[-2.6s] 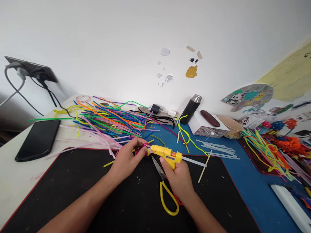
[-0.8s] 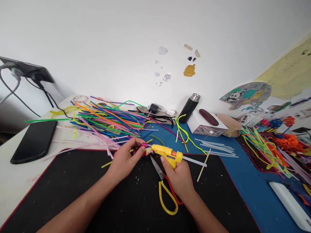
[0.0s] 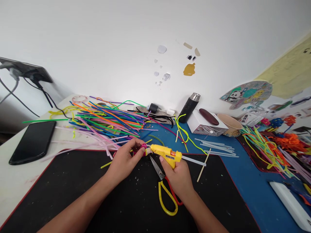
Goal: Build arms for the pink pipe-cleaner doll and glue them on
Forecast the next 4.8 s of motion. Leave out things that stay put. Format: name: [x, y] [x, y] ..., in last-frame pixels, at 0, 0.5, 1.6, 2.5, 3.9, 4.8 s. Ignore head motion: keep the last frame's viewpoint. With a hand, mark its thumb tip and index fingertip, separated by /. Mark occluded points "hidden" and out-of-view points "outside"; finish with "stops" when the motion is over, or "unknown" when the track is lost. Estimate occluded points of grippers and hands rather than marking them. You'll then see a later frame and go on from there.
yellow hot glue gun: [168, 155] [167, 155] [168, 157] [174, 144] [165, 153] [165, 154]
small pink pipe-cleaner arm with yellow tip: [144, 146] [143, 146] [144, 147] [155, 164] [141, 143] [143, 145]
left hand: [144, 147]/[145, 147] [144, 147]/[145, 147] [144, 148]/[146, 148] [155, 165]/[158, 165] [144, 143]/[141, 142] [144, 146]/[141, 144]
right hand: [161, 157]/[163, 166] [159, 158]/[158, 161] [159, 159]/[158, 163] [175, 145]/[163, 148] [158, 155]/[158, 167] [157, 158]/[155, 165]

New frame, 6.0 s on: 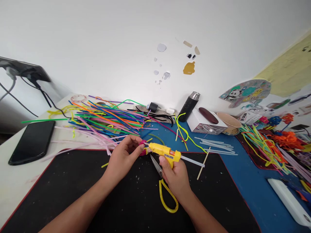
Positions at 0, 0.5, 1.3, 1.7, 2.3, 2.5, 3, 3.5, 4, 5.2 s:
yellow hot glue gun: [167, 153] [167, 153] [168, 154] [168, 154] [168, 154] [170, 154] [169, 154] [168, 154] [183, 145] [178, 146]
right hand: [160, 156]/[157, 163] [160, 156]/[157, 166] [161, 156]/[158, 164] [160, 156]/[157, 165] [162, 157]/[158, 164] [163, 156]/[159, 163] [163, 156]/[160, 165] [161, 157]/[159, 164] [185, 144]/[175, 150] [180, 143]/[181, 158]

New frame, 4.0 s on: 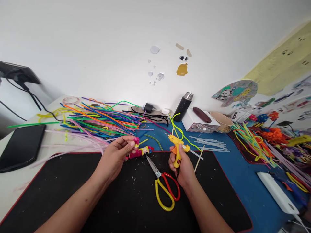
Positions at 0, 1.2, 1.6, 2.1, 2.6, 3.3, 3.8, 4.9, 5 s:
small pink pipe-cleaner arm with yellow tip: [137, 141] [137, 144] [137, 144] [141, 147] [141, 147] [154, 144] [157, 147] [147, 146] [147, 146]
pink pipe-cleaner doll: [140, 152] [140, 152] [140, 152] [140, 152] [140, 152] [140, 152] [144, 151] [141, 137] [142, 137]
left hand: [137, 141]/[134, 140] [138, 145]/[136, 144] [139, 145]/[136, 145] [141, 148]/[139, 147] [143, 148]/[140, 148] [130, 135]/[129, 139] [142, 155]/[144, 148] [137, 142]/[136, 138] [138, 142]/[137, 138]
right hand: [180, 143]/[171, 149] [175, 142]/[176, 157] [174, 148]/[171, 156] [143, 151]/[144, 151] [145, 149]/[144, 151] [156, 146]/[155, 149] [160, 149]/[159, 152] [148, 150]/[149, 154] [148, 149]/[149, 154]

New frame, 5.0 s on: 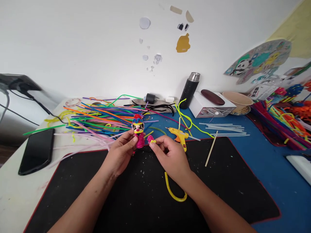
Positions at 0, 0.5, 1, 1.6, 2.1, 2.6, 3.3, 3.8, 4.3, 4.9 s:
pink pipe-cleaner doll: [138, 132] [143, 133] [143, 135] [143, 135] [142, 136] [143, 137] [143, 136] [143, 136] [143, 136] [140, 134]
right hand: [151, 143]/[153, 148] [150, 143]/[153, 146] [148, 143]/[152, 145] [148, 143]/[152, 146] [148, 143]/[152, 146] [148, 144]/[151, 146] [148, 144]/[151, 143] [148, 145]/[150, 138] [146, 146]/[147, 137] [141, 151]/[145, 132]

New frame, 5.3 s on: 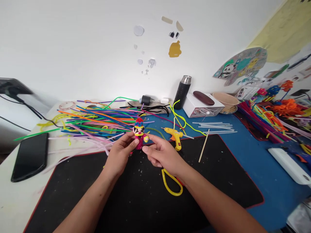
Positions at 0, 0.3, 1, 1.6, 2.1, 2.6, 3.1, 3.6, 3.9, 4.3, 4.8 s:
right hand: [141, 146]/[139, 137] [141, 147]/[138, 139] [142, 145]/[142, 133] [142, 146]/[140, 133] [145, 141]/[143, 136] stops

